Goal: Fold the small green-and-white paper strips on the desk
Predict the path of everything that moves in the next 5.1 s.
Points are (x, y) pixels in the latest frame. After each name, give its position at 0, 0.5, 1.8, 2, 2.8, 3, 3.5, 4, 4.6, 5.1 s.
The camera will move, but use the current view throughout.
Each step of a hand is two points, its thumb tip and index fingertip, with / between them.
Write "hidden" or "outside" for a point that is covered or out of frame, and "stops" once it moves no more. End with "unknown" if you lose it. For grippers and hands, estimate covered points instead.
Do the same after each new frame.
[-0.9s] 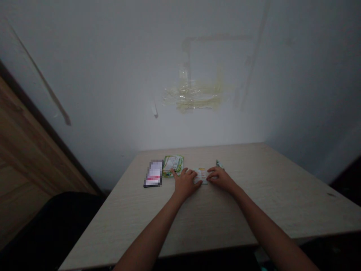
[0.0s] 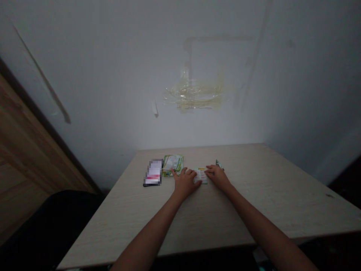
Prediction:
right hand: (206, 173)/(204, 172) (206, 172)/(203, 169) (206, 173)/(204, 172) (206, 175)/(204, 172) (207, 183)/(205, 174) (207, 183)/(205, 174) (208, 179)/(206, 180) (206, 174)/(205, 173) (205, 172)/(203, 168) (205, 173)/(204, 170)

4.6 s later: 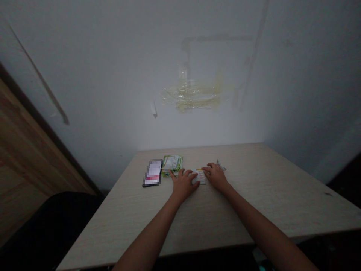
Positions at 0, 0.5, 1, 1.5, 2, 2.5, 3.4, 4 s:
right hand: (205, 172)/(202, 168) (205, 173)/(203, 170) (205, 175)/(205, 172) (206, 180)/(205, 173) (206, 184)/(205, 174) (206, 179)/(205, 179) (205, 171)/(203, 170) (205, 171)/(202, 168)

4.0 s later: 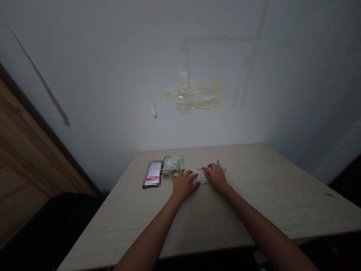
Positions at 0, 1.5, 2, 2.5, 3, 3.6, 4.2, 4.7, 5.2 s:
left hand: (199, 183)/(198, 175) (198, 187)/(196, 180) (196, 182)/(195, 180) (195, 183)/(191, 168) (195, 183)/(195, 179) (198, 186)/(198, 179) (198, 184)/(197, 180) (196, 180)/(195, 179) (195, 179)/(195, 172)
right hand: (205, 172)/(202, 168) (204, 183)/(201, 180) (202, 184)/(201, 182) (207, 178)/(203, 167) (210, 179)/(206, 176) (206, 185)/(201, 179) (204, 183)/(201, 179) (204, 180)/(203, 181) (204, 175)/(203, 170)

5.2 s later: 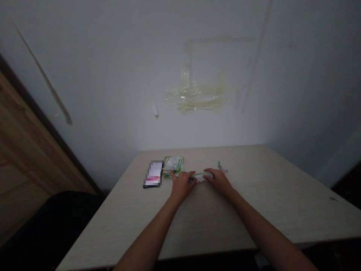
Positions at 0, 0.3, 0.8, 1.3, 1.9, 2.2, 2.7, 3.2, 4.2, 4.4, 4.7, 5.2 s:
left hand: (196, 180)/(195, 173) (195, 179)/(196, 173) (197, 180)/(198, 180) (196, 180)/(199, 180) (199, 181)/(202, 181) (200, 182)/(202, 183) (200, 183)/(200, 183) stops
right hand: (205, 176)/(204, 171) (205, 175)/(204, 169) (204, 177)/(204, 176) (204, 179)/(203, 178) (207, 176)/(204, 173) (206, 178)/(202, 175) (206, 180)/(201, 175) stops

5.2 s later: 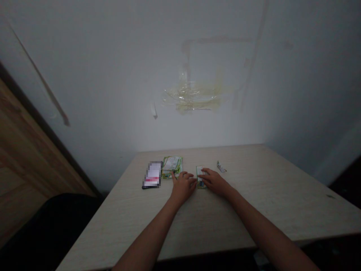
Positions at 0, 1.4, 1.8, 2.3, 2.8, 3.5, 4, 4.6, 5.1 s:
right hand: (203, 181)/(198, 177) (203, 181)/(198, 175) (204, 181)/(199, 174) (204, 181)/(199, 175) (205, 177)/(202, 175) (207, 175)/(205, 176) (207, 174)/(205, 174) (207, 172)/(204, 171) (206, 170)/(203, 168)

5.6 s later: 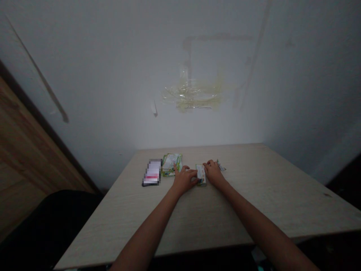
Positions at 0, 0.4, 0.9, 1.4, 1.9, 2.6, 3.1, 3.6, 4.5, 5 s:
right hand: (205, 168)/(203, 165) (205, 169)/(203, 169) (206, 173)/(203, 170) (206, 176)/(203, 171) (206, 176)/(204, 171) (207, 181)/(204, 171) (207, 187)/(204, 171) (207, 184)/(203, 172) (206, 175)/(205, 176) (204, 170)/(203, 170)

